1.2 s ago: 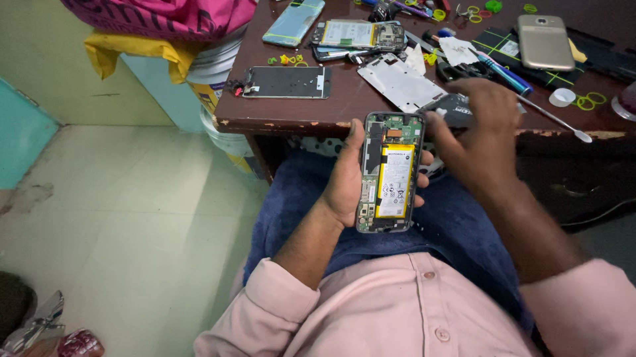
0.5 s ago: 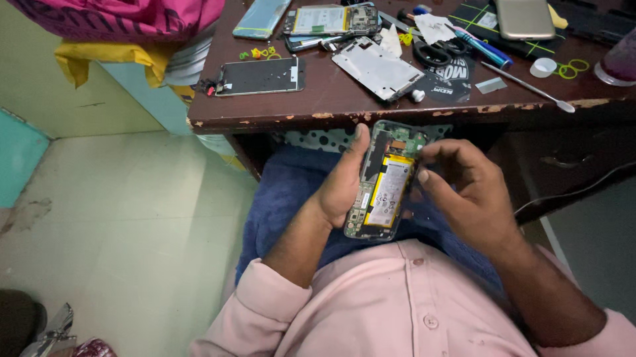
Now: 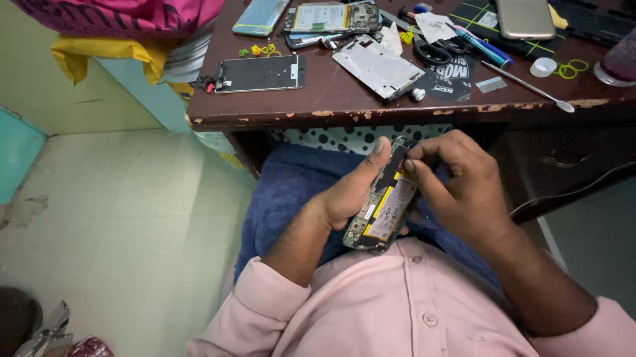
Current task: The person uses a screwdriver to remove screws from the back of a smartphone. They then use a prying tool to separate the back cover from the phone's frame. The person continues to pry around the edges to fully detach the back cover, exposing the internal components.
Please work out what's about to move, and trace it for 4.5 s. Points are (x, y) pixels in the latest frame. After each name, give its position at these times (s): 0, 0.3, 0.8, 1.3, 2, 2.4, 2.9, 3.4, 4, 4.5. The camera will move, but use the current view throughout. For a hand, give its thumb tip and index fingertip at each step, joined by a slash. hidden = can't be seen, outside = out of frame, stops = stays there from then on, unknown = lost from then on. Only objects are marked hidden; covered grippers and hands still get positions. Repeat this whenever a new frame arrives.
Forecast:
opened smartphone with yellow-edged battery: (384, 195) (383, 196) (381, 196) (382, 194) (383, 196) (386, 201) (385, 206) (387, 207) (387, 209) (387, 201)
left hand: (378, 139)/(424, 183) (384, 144)/(422, 190) (389, 148)/(419, 187) (377, 142)/(419, 174) (391, 155)/(417, 170) (398, 188)/(413, 172) (398, 198)/(415, 173) (397, 198)/(413, 177) (402, 206)/(416, 182) (390, 201)/(409, 178)
right hand: (411, 165)/(415, 156) (411, 168)/(414, 158) (408, 168)/(416, 163) (407, 189)/(410, 170) (405, 193)/(404, 180) (412, 184)/(416, 172) (405, 187)/(413, 183) (404, 187)/(411, 179) (401, 193)/(409, 180) (419, 178)/(423, 174)

